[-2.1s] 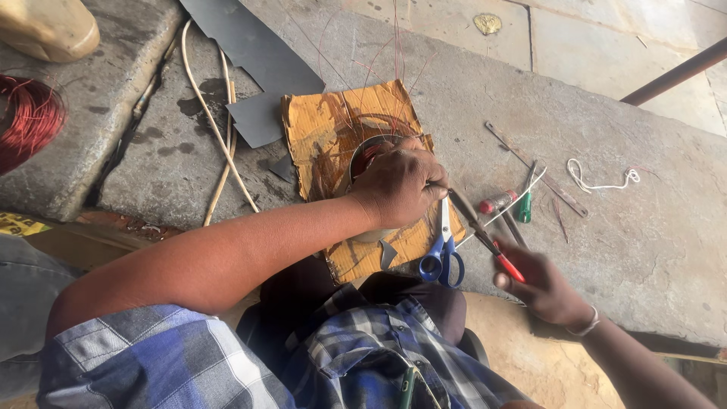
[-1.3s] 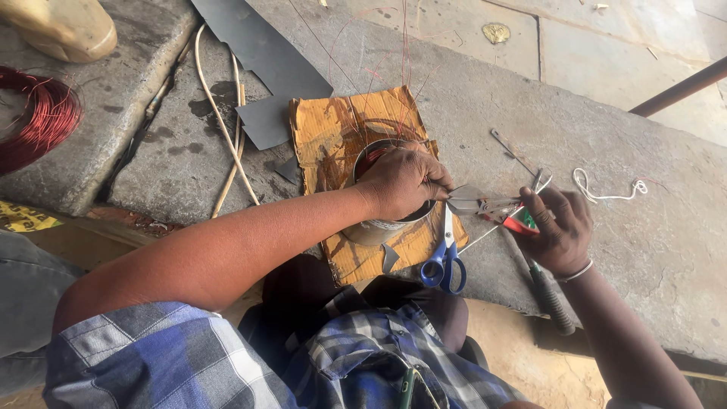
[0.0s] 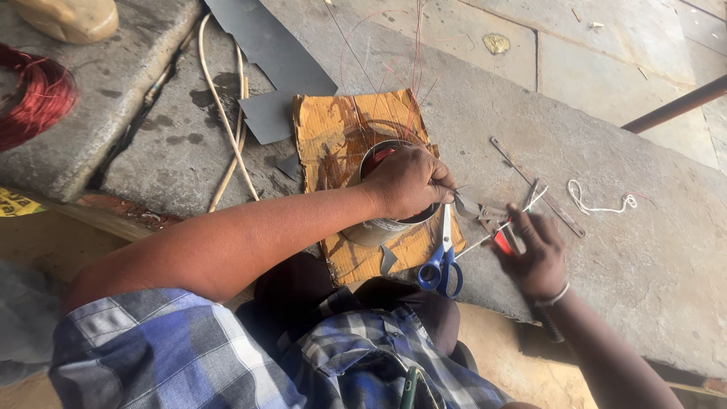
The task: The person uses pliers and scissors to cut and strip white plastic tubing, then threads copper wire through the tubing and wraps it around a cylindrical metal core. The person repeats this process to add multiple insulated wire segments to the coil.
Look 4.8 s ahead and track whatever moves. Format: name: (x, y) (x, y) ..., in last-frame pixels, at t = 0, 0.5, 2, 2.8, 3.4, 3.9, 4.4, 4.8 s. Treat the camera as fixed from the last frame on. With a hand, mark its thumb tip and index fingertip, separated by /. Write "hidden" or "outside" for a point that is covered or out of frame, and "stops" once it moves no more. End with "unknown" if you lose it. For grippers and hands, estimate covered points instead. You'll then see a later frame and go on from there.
red-handled pliers: (496, 225) (479, 270) (501, 202) (495, 210) (487, 258) (503, 256) (497, 217) (501, 204)
left hand: (450, 198)/(449, 194) (427, 206)/(425, 210) (456, 193)/(460, 190) (463, 185)/(463, 180) (439, 195)/(440, 198) (441, 193)/(441, 196) (457, 199)/(457, 195) (463, 196)/(463, 192)
right hand: (482, 243)/(510, 202) (491, 313)/(476, 298) (486, 209)/(517, 176) (477, 221)/(509, 183) (498, 303)/(482, 271) (502, 291)/(501, 246) (482, 224)/(513, 194) (488, 211)/(517, 182)

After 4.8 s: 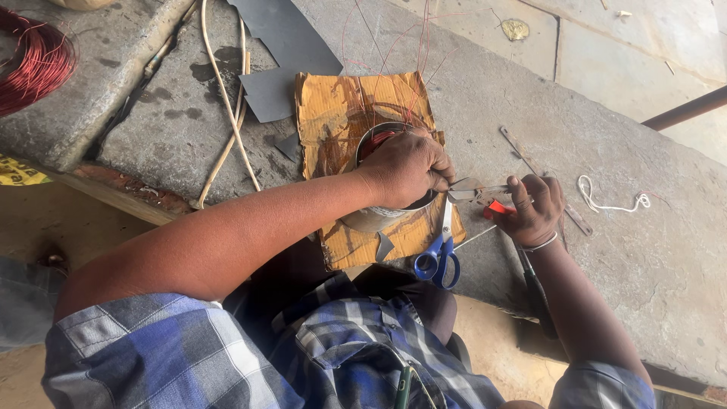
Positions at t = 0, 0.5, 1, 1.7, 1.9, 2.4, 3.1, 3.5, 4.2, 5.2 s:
red-handled pliers: (492, 198) (492, 202) (471, 242) (475, 265) (505, 244) (493, 197) (488, 195) (478, 217) (481, 255) (490, 195)
left hand: (446, 187)/(447, 184) (448, 190)/(447, 185) (439, 190)/(432, 188) (424, 192)/(424, 202) (437, 199)/(434, 200) (454, 187)/(455, 184) (449, 185)/(453, 183) (451, 195)/(450, 187) (433, 204)/(432, 206) (447, 189)/(451, 189)
right hand: (478, 205)/(509, 174) (487, 206)/(510, 180) (455, 277)/(482, 229) (493, 301)/(469, 263) (486, 264)/(520, 221) (479, 199)/(512, 172) (482, 198)/(511, 177) (463, 228)/(498, 192) (496, 293)/(465, 273) (476, 204)/(508, 177)

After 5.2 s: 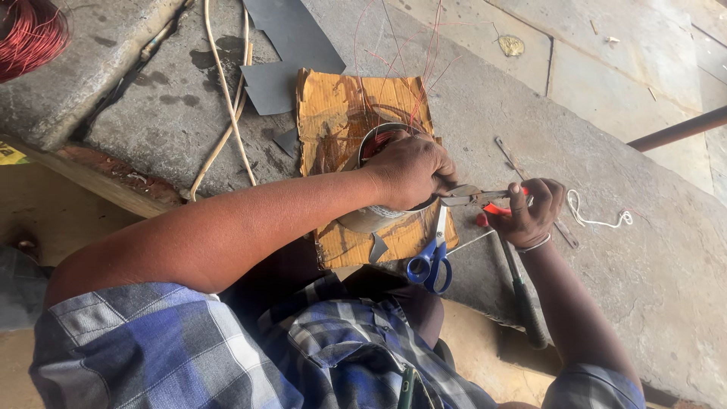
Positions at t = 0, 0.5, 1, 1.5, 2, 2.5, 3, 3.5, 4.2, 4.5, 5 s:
red-handled pliers: (491, 200) (489, 200) (468, 239) (467, 268) (506, 243) (496, 209) (497, 206) (497, 212) (494, 220) (494, 218) (487, 230)
left hand: (448, 190)/(451, 190) (448, 188)/(452, 187) (449, 190)/(449, 188) (435, 197)/(433, 209) (442, 202)/(442, 204) (454, 195)/(453, 192) (453, 198)/(453, 193) (454, 199)/(452, 194) (451, 207)/(449, 204) (449, 207)/(450, 203) (445, 209)/(442, 204)
right hand: (475, 209)/(512, 180) (472, 209)/(506, 177) (449, 268)/(489, 217) (494, 306)/(455, 279) (484, 255)/(528, 219) (495, 211)/(516, 189) (498, 205)/(515, 187) (499, 215)/(514, 193) (485, 224)/(511, 202) (494, 218)/(511, 200) (475, 234)/(508, 210)

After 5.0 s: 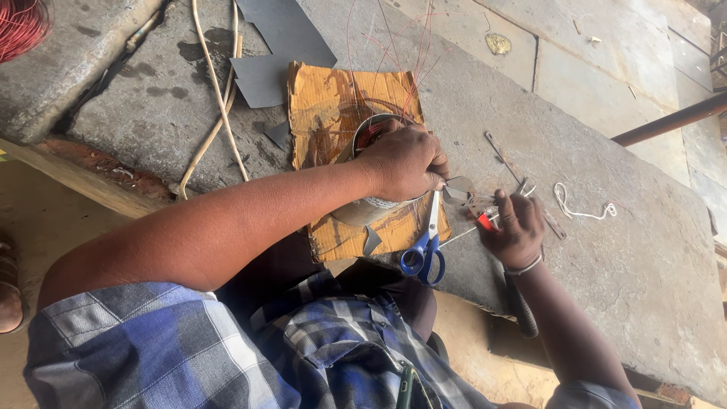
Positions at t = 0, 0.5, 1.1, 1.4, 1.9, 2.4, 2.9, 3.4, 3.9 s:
red-handled pliers: (480, 210) (456, 255) (482, 230) (475, 213) (477, 199) (466, 215) (452, 256) (473, 253) (563, 265)
left hand: (440, 187)/(436, 182) (435, 188)/(427, 189) (432, 194)/(429, 195) (439, 191)/(436, 191) (441, 188)/(442, 187) (442, 185)/(439, 180) (435, 189)/(428, 191) (436, 198)/(429, 200) (460, 200)/(449, 201)
right hand: (468, 216)/(501, 188) (444, 296)/(450, 254) (464, 246)/(500, 210) (467, 217)/(497, 195) (458, 206)/(495, 180) (451, 227)/(490, 193) (449, 292)/(445, 262) (487, 294)/(460, 259) (542, 273)/(570, 258)

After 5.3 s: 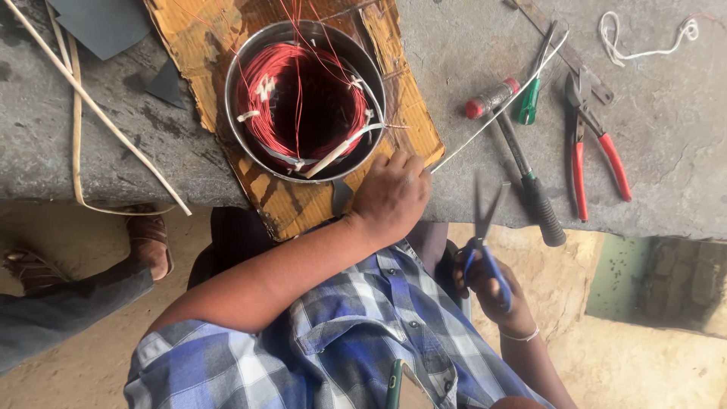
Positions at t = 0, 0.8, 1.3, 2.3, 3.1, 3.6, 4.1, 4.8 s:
blue-handled scissors: (480, 241) (450, 229) (439, 185) hidden hidden (435, 225) stops
cylindrical metal core with copper windings: (304, 102) (304, 102) (304, 102) (304, 102) (304, 102) (304, 102) (306, 91) (320, 88)
stained yellow cardboard piece: (300, 102) (300, 102) (300, 102) (300, 102) (300, 102) (300, 102) (281, 79) (338, 108)
long thin white tubing: (507, 106) (510, 111) (482, 125) stops
short white tubing piece: hidden hidden (379, 316) (297, 195) (293, 201) (269, 216) (240, 233) (199, 270)
left hand: (422, 188)/(415, 187) (431, 188)/(418, 159) (412, 248)/(410, 228) (322, 171)/(327, 161) (322, 173)/(324, 160) (301, 186)/(316, 136) (100, 206)/(83, 129) (258, 216)/(257, 199)
right hand: (496, 285)/(460, 258) (461, 260)/(440, 245) (439, 242)/(448, 194) (370, 148)/(369, 134) (364, 153)/(366, 138) (341, 171)/(344, 152) outside/(195, 34) (291, 241)/(270, 210)

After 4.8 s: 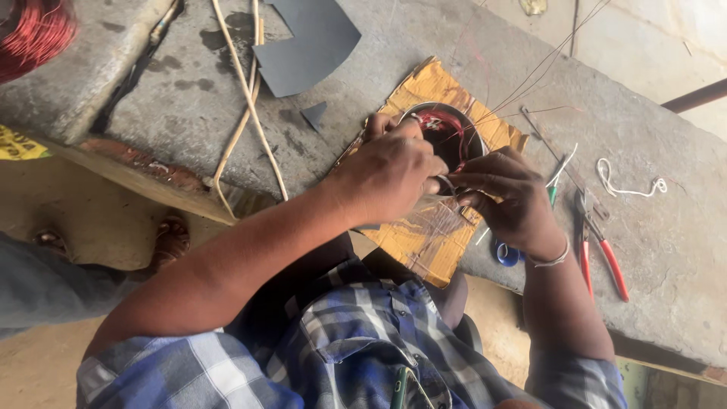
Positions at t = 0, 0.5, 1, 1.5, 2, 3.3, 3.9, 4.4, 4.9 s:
short white tubing piece: (445, 182) (434, 169) (431, 171) hidden hidden hidden hidden hidden (483, 175)
left hand: (435, 187)/(432, 180) (414, 168)/(426, 169) (419, 167)/(416, 170) (438, 170)/(426, 176) (457, 181)/(444, 181) (472, 178)/(467, 177) (477, 186)/(466, 183) (474, 187)/(463, 179) (461, 182)/(464, 169)
right hand: (456, 202)/(454, 179) (443, 176)/(448, 169) (449, 183)/(451, 177) (450, 181)/(462, 178) (465, 189)/(470, 177) (476, 179)/(486, 175) (482, 183)/(491, 177) (482, 188)/(496, 170) (474, 179)/(484, 173)

